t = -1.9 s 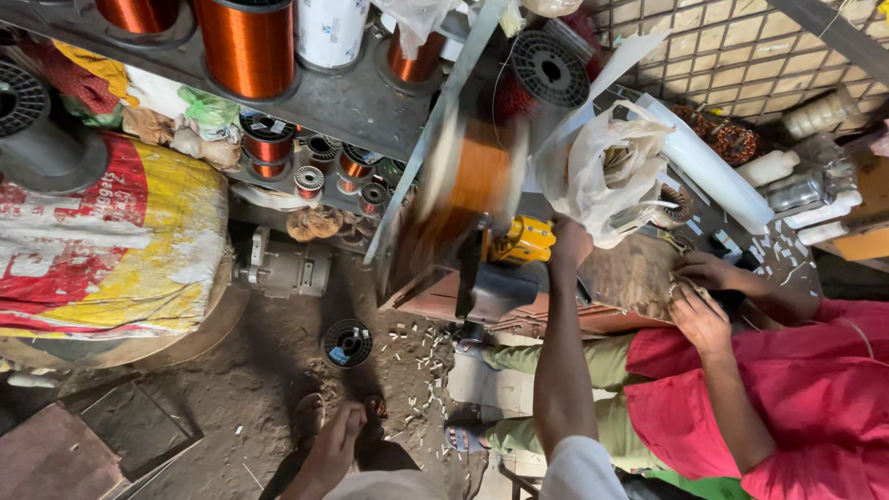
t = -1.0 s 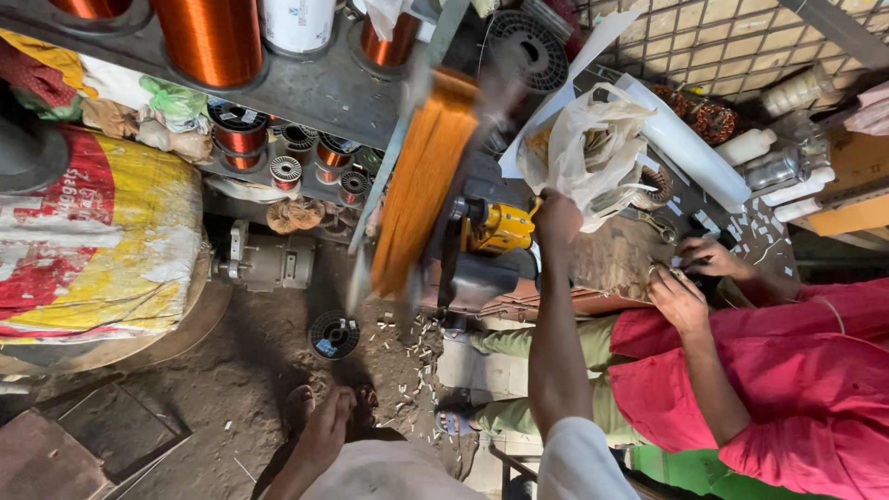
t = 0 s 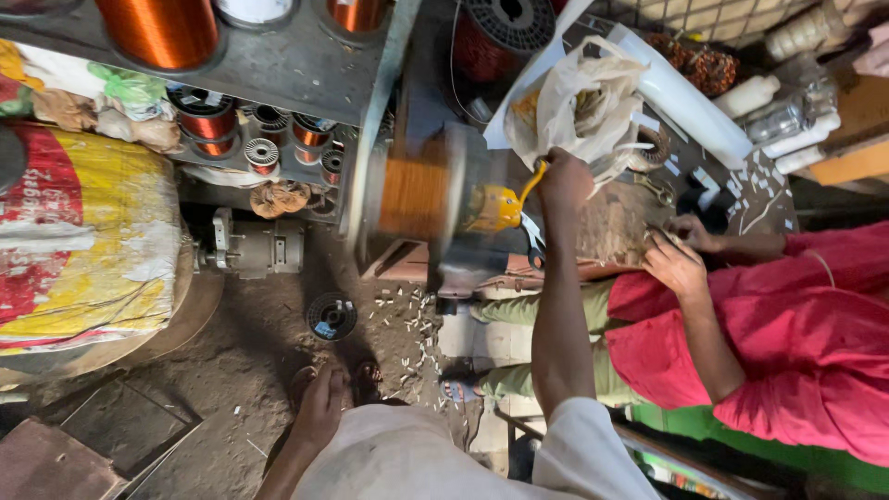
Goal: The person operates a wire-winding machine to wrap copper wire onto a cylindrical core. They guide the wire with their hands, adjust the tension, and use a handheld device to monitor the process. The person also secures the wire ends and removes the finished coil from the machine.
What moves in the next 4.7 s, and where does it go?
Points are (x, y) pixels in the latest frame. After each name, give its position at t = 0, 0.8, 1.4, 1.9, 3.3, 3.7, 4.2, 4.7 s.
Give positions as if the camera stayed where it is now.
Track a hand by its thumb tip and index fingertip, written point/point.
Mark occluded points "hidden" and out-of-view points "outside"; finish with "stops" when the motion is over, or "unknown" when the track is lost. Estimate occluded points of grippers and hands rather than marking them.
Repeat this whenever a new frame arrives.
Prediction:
yellow crank handle: (532, 182) (540, 218) (516, 199) (549, 221) (526, 184) (515, 224) (547, 190) (518, 203)
winding frame with copper coil: (414, 197) (399, 166) (420, 159) (420, 169) (409, 148) (406, 145) (401, 173) (402, 160)
right hand: (541, 162)/(546, 159) (570, 199)/(569, 213) (509, 211)/(511, 210) (573, 199)/(583, 205) (521, 172)/(527, 169) (520, 241)/(523, 241) (570, 166)/(571, 170) (509, 212)/(510, 207)

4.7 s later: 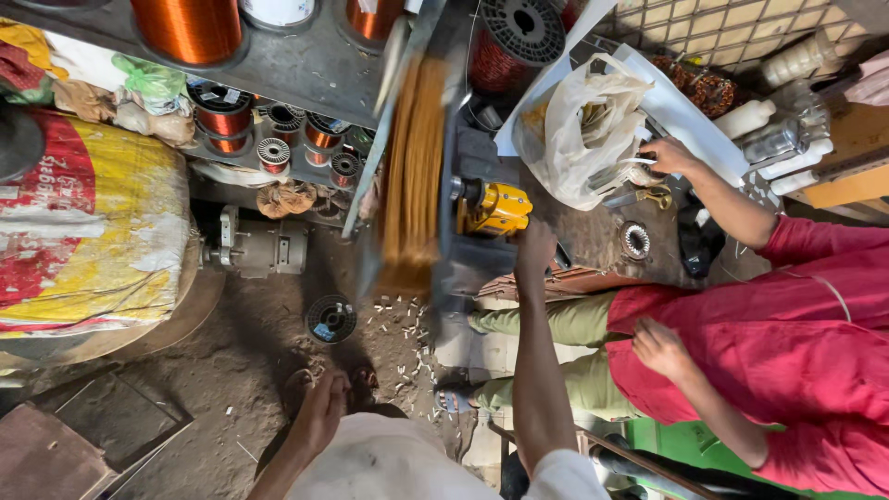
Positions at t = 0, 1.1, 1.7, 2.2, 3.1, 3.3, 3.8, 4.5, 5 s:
yellow crank handle: (526, 222) (529, 206) (528, 260) (576, 241) (540, 194) (538, 196) (533, 216) (526, 228) (530, 234)
winding frame with copper coil: (415, 174) (429, 216) (414, 170) (408, 185) (410, 180) (416, 179) (430, 218) (430, 175) (414, 173)
left hand: (343, 384)/(347, 380) (348, 370)/(351, 367) (346, 366)/(350, 365) (353, 369)/(356, 369) (350, 360)/(354, 362) stops
right hand: (518, 230)/(519, 226) (533, 202)/(535, 200) (523, 270)/(527, 274) (581, 225)/(587, 240) (539, 187)/(550, 189) (536, 196)/(543, 196) (525, 217)/(527, 212) (510, 237)/(518, 230) (509, 247)/(520, 240)

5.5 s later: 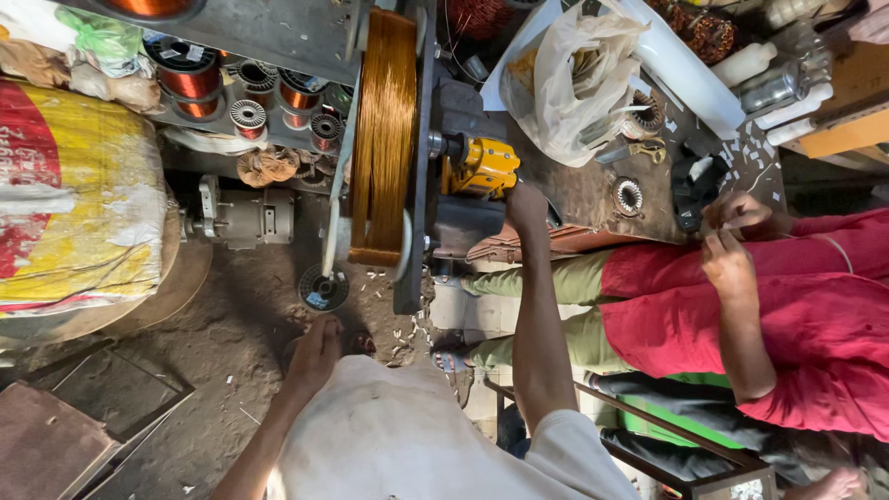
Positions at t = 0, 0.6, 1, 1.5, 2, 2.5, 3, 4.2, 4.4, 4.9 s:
winding frame with copper coil: (385, 139) (387, 175) (413, 183) (400, 128) (399, 124) (407, 130) (401, 133) (368, 152) (394, 140) (408, 134)
left hand: (336, 326)/(339, 328) (338, 300)/(340, 296) (345, 307)/(347, 303) (347, 323)/(351, 321) (331, 311)/(334, 297) (371, 208)/(369, 199) (379, 212)/(370, 206) (346, 253)/(347, 243) (370, 234)/(368, 231) (375, 222)/(368, 218)
right hand: (508, 192)/(510, 193) (500, 243)/(516, 212) (432, 236)/(477, 203) (400, 283)/(402, 284) (364, 316)/(358, 308) (356, 319)/(352, 310) (344, 335)/(342, 322) (472, 106)/(481, 101) (481, 106)/(486, 105) (566, 121)/(567, 113)

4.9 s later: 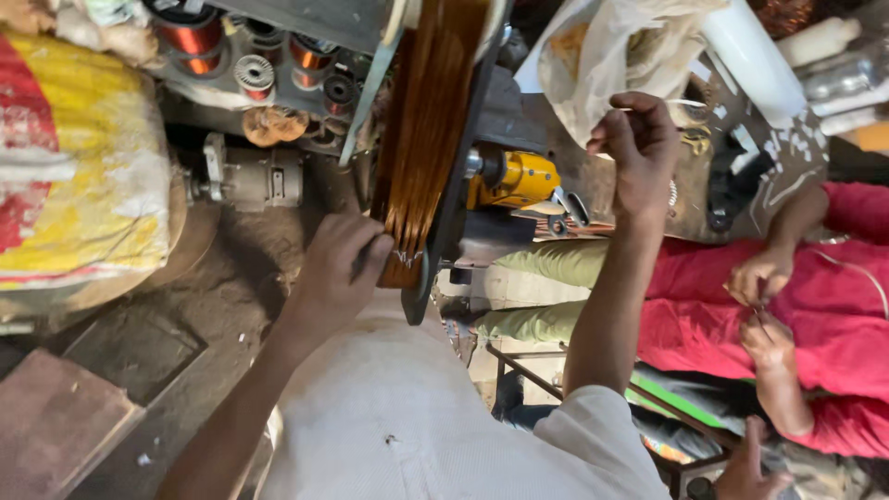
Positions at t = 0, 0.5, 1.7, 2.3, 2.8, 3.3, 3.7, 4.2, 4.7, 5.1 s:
winding frame with copper coil: (426, 139) (413, 151) hidden (457, 139) (473, 164) stops
white thread: hidden hidden outside (599, 15) (522, 144) (535, 124) (484, 233) (450, 241) (444, 220) (544, 136)
left hand: (389, 243)/(381, 235) (370, 264)/(365, 263) unknown
right hand: (609, 115)/(611, 105) (527, 87)/(526, 81) outside (607, 140)/(582, 110) (517, 210)/(504, 188) (531, 188)/(515, 162) (507, 226)/(502, 208) (482, 236)/(465, 220) (474, 228)/(458, 203) (468, 242)/(451, 214)

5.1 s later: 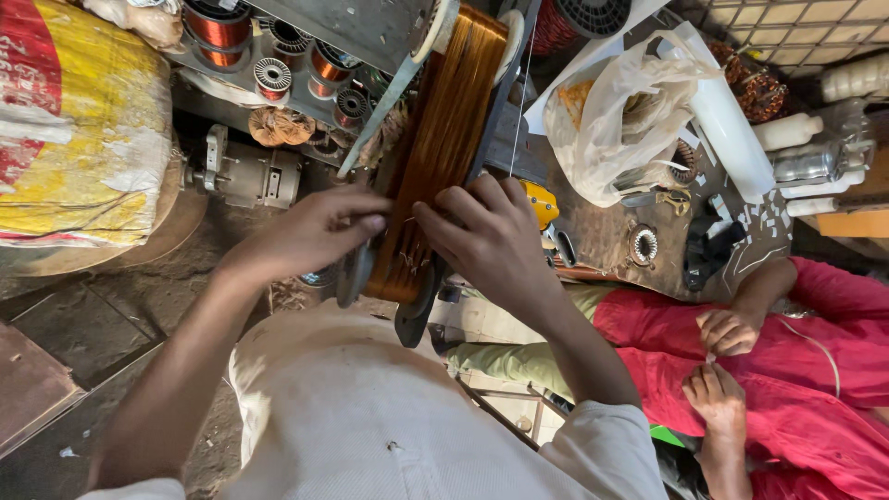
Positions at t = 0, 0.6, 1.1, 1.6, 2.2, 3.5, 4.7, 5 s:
white thread: (514, 150) (423, 215) (422, 208) (402, 199) (400, 203) (408, 213) (383, 214) (429, 192)
left hand: (381, 226)/(391, 209) (380, 221)/(390, 204) (416, 212)/(412, 197) (390, 206)/(386, 191) (380, 201)/(390, 199) (409, 225)/(395, 214) (386, 237)/(392, 217) (386, 235)/(385, 227)
right hand: (431, 238)/(419, 208) (456, 229)/(455, 210) (443, 222)/(440, 199) (419, 212)/(415, 189) (429, 225)/(418, 202) (427, 219)/(420, 205) (420, 234)/(403, 198) (557, 200)/(560, 178)

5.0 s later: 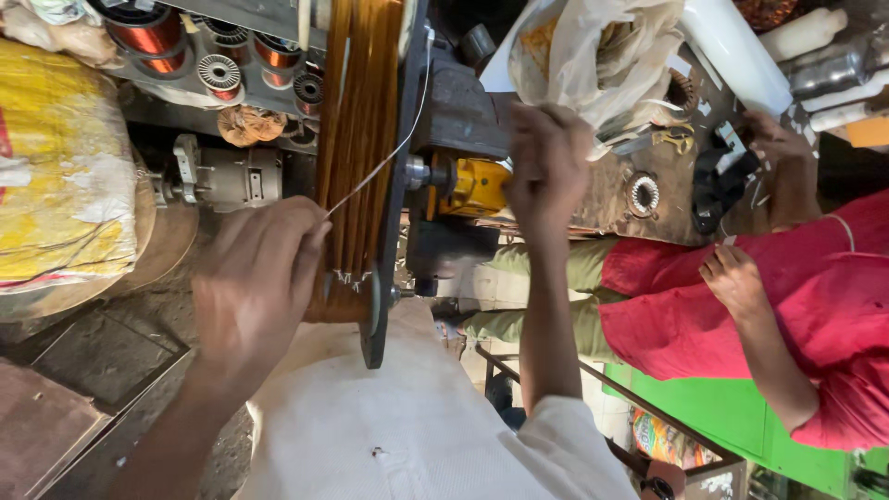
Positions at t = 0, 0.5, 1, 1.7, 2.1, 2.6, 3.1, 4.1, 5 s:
winding frame with copper coil: (361, 153) (361, 153) (361, 153) (361, 153) (361, 153) (361, 153) (361, 153) (370, 109) (388, 111)
black-handled scissors: (528, 200) (536, 194) (568, 300) (316, 279) (358, 353) (603, 173) (521, 172) (493, 197) hidden
white thread: (375, 169) (384, 174) (364, 161) (358, 151) (354, 132) (537, 127) (479, 131) hidden hidden
left hand: (317, 230)/(310, 222) (329, 263)/(310, 250) (309, 238)/(292, 229) (292, 243)/(275, 237) (301, 213)/(273, 208) (579, 209)/(580, 199) (589, 333)/(569, 328) (287, 314)/(301, 259) (444, 204)/(323, 197)
right hand: (520, 158)/(518, 132) (534, 216)/(544, 190) (518, 330)/(507, 324) (318, 356)/(295, 327) (392, 456)/(343, 379) (587, 222)/(606, 198) (559, 199)/(562, 186) (340, 301)/(330, 234) outside/(357, 38)

